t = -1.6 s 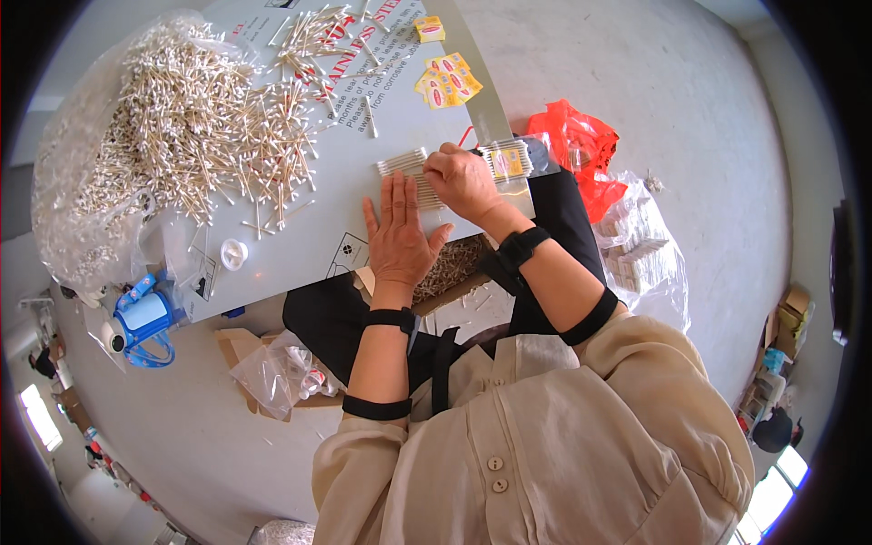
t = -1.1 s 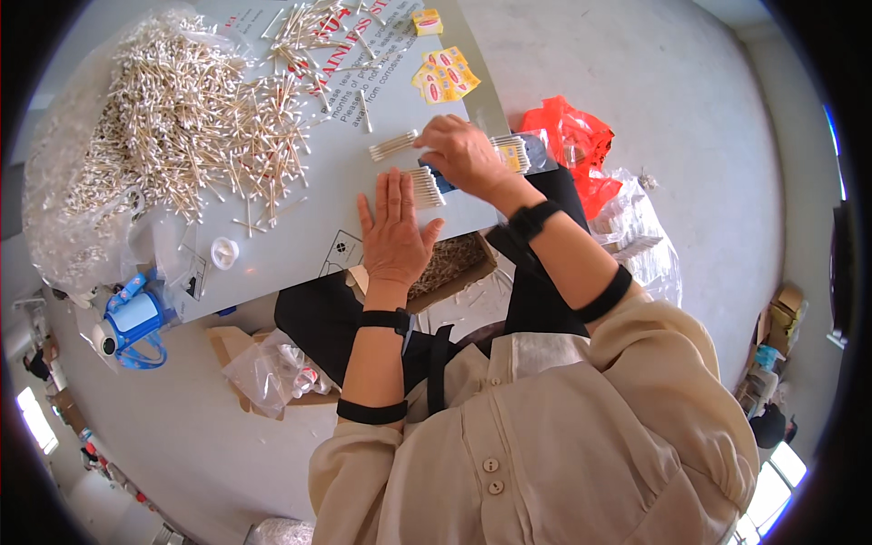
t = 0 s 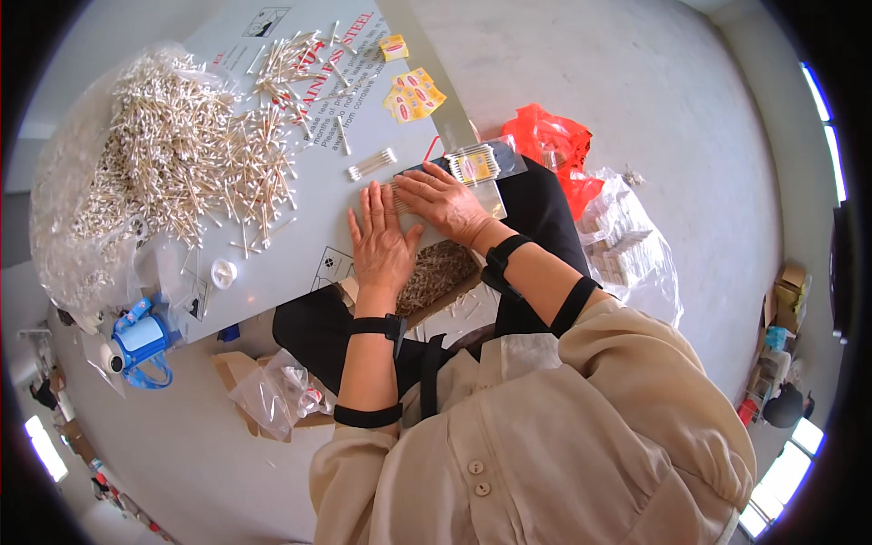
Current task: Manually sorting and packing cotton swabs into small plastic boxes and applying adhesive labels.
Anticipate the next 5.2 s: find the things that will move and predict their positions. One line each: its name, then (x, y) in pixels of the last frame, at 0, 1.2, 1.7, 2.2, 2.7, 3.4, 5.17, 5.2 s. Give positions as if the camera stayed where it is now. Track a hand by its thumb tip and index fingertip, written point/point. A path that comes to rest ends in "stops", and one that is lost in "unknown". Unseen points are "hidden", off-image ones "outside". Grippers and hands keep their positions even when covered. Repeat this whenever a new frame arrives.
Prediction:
row of cotton swabs: (403, 195) (437, 179) (438, 177) (444, 175) (466, 167) hidden hidden hidden
right hand: (420, 213)/(400, 190) (458, 195)/(465, 146) (471, 182)/(479, 141) (483, 149)/(477, 142) (482, 148)/(477, 143) (405, 179)/(400, 159) (406, 226)/(405, 222) (407, 227)/(405, 222)

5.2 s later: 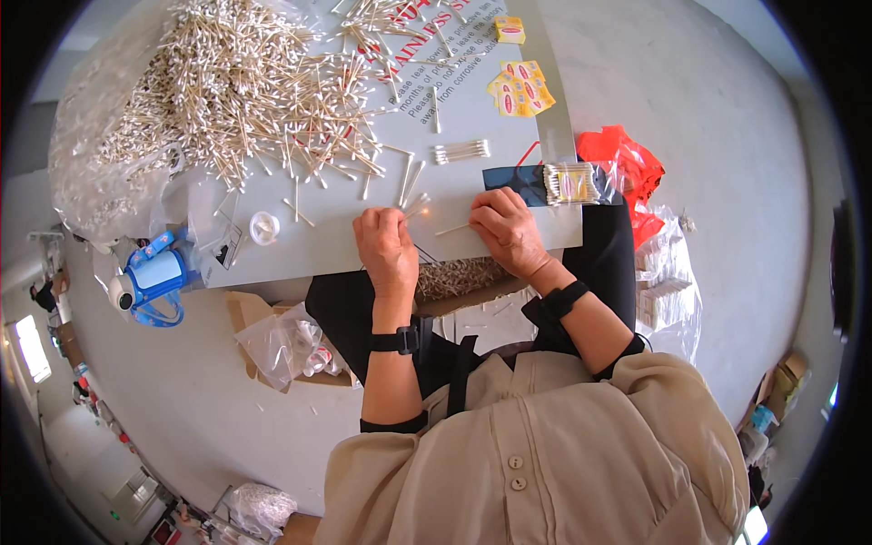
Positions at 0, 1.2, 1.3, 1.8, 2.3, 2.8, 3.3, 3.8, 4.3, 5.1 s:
row of cotton swabs: (413, 203) (462, 192) (465, 184) (470, 184) (468, 180) (471, 190) (476, 189) (480, 189) (487, 188) (477, 190)
left hand: (399, 223)/(401, 215) (472, 228)/(448, 180) (475, 215)/(451, 167) (453, 201)/(419, 169) (451, 161)/(460, 136) (435, 192)/(408, 161) (446, 191)/(415, 160) (481, 209)/(462, 175) (493, 227)/(469, 178) (439, 179)/(411, 148)
right hand: (479, 224)/(479, 220) (495, 225)/(495, 217) (499, 219)/(500, 209) (498, 195)/(497, 170) (489, 161)/(478, 142) (498, 188)/(494, 164) (510, 172)/(503, 149) (522, 174)/(512, 155) (521, 179)/(511, 161) (507, 158)/(495, 138)

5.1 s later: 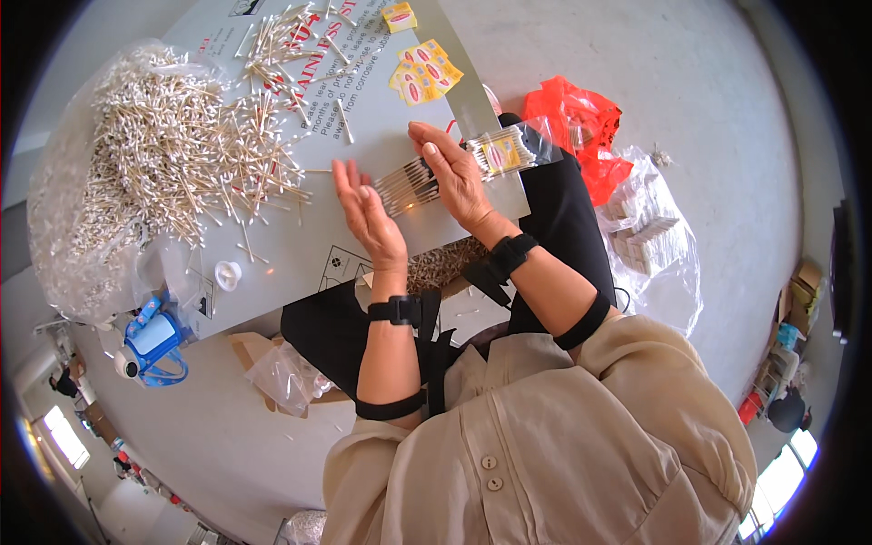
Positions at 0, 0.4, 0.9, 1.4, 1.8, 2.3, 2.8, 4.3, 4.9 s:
left hand: (361, 189)/(334, 165) (371, 188)/(349, 160) (356, 156)/(341, 149) (362, 176)/(363, 170) (332, 157)/(332, 153) (378, 178)/(365, 159) (400, 173)/(371, 144) (368, 223)/(346, 200) (447, 216)/(396, 171)
right hand: (426, 146)/(413, 129) (434, 159)/(423, 139) (434, 158)/(424, 141) (440, 153)/(426, 137) (442, 150)/(426, 135) (434, 153)/(422, 133) (440, 148)/(426, 130) (470, 182)/(461, 170) (469, 206)/(466, 199)

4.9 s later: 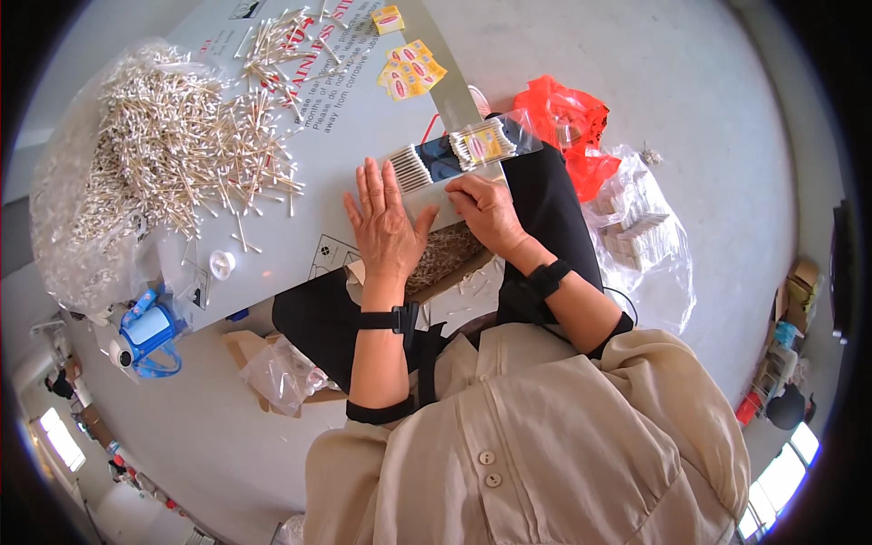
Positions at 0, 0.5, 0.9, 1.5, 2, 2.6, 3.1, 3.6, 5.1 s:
row of cotton swabs: (406, 170) (409, 170) (408, 169) (411, 169) (413, 169) (411, 170) (411, 172) (412, 173) (451, 155)
left hand: (434, 207)/(384, 163) (435, 205)/(392, 162) (436, 201)/(392, 160) (435, 202)/(392, 160) (434, 202)/(392, 160) (435, 205)/(392, 162) (432, 201)/(393, 162) (427, 203)/(390, 161) (437, 144)/(406, 117)
right hand: (455, 197)/(452, 191) (439, 184)/(436, 181) (438, 184)/(434, 177) (437, 179)/(430, 164) (435, 179)/(427, 164) (429, 178)/(419, 155) (426, 186)/(409, 155) (437, 180)/(426, 143) (503, 121)/(498, 107)

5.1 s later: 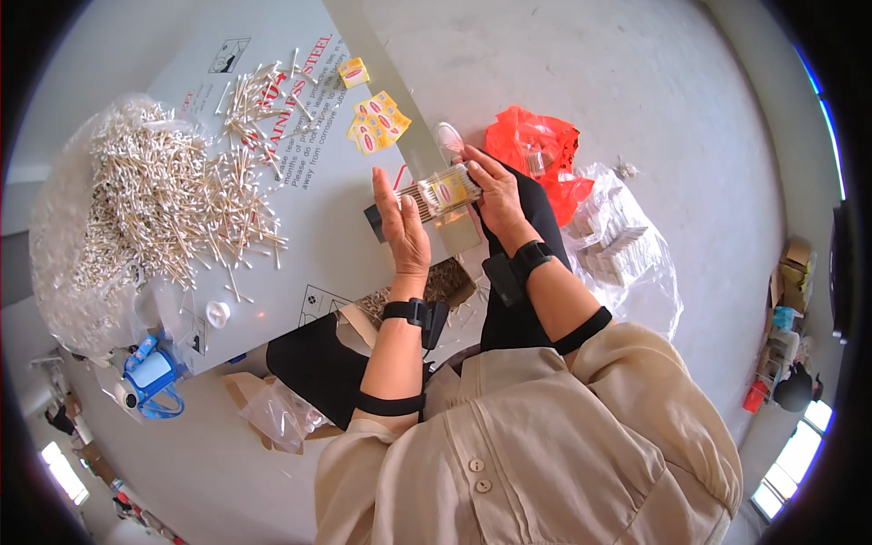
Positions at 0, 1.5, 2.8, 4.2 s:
loose bunch of cotton swabs: hidden (280, 218) (346, 232) (357, 241)
left hand: (405, 195)/(376, 169) (294, 229)/(288, 223) (326, 242)/(322, 235) (330, 226)/(332, 223)
right hand: (469, 162)/(464, 147) (386, 233)/(384, 225) (377, 241)/(377, 235) (382, 239)/(384, 234)

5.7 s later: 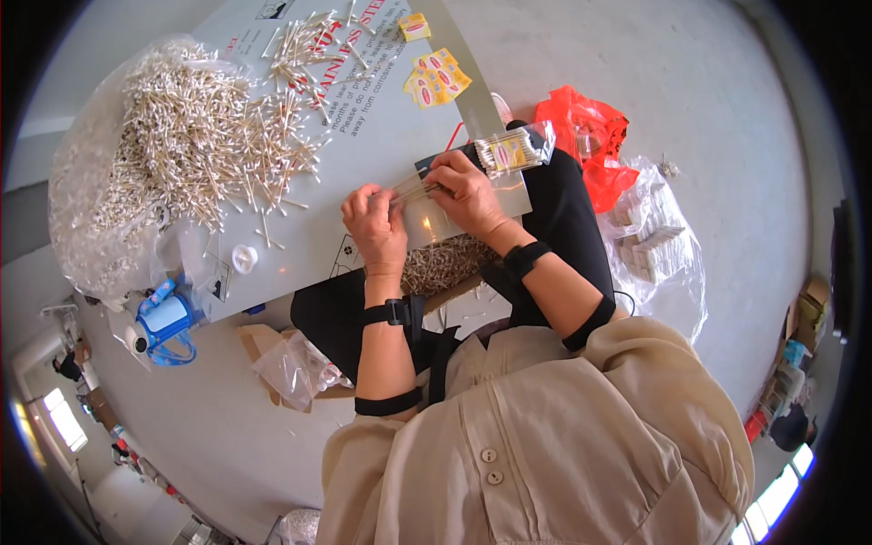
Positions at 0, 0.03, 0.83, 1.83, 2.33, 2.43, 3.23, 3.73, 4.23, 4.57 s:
left hand: (394, 206)/(392, 191) (395, 206)/(393, 193) (392, 191)/(386, 192) (394, 197)/(395, 193) (403, 209)/(397, 203) (403, 210)/(397, 204) (412, 202)/(411, 196) (400, 180)/(374, 162) (329, 171)/(316, 184) (316, 163)/(309, 171)
right hand: (436, 191)/(432, 180) (436, 192)/(433, 182) (437, 195)/(439, 191) (434, 191)/(427, 180) (435, 192)/(435, 186) (435, 194)/(437, 188) (447, 187)/(444, 179) (426, 171)/(419, 150) (446, 179)/(444, 159) (440, 181)/(440, 159)

